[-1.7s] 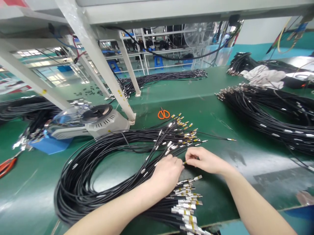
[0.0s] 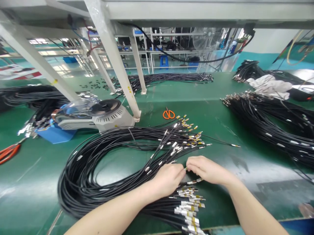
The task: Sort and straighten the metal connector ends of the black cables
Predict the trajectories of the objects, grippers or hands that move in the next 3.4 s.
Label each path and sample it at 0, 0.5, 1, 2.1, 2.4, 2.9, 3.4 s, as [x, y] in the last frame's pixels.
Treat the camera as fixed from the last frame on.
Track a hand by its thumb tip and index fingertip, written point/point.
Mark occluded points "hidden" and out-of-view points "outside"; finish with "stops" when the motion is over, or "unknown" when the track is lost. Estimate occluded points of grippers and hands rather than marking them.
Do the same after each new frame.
black cable with metal connector: [185, 168] [185, 166] [187, 179] hidden hidden hidden hidden
black cable with metal connector: hidden hidden hidden [187, 172] [189, 169] [187, 167] [176, 183]
left hand: [185, 169]/[182, 178] [186, 167]/[185, 178] [156, 142]/[161, 147] [185, 174]/[185, 178] [186, 169]/[182, 178] [186, 166]/[182, 176] [120, 122]/[117, 111]
right hand: [188, 165]/[191, 174] [187, 164]/[192, 174] [193, 181]/[193, 184] [189, 171]/[192, 178] [193, 167]/[196, 176] [190, 164]/[193, 174] [183, 180]/[183, 184]

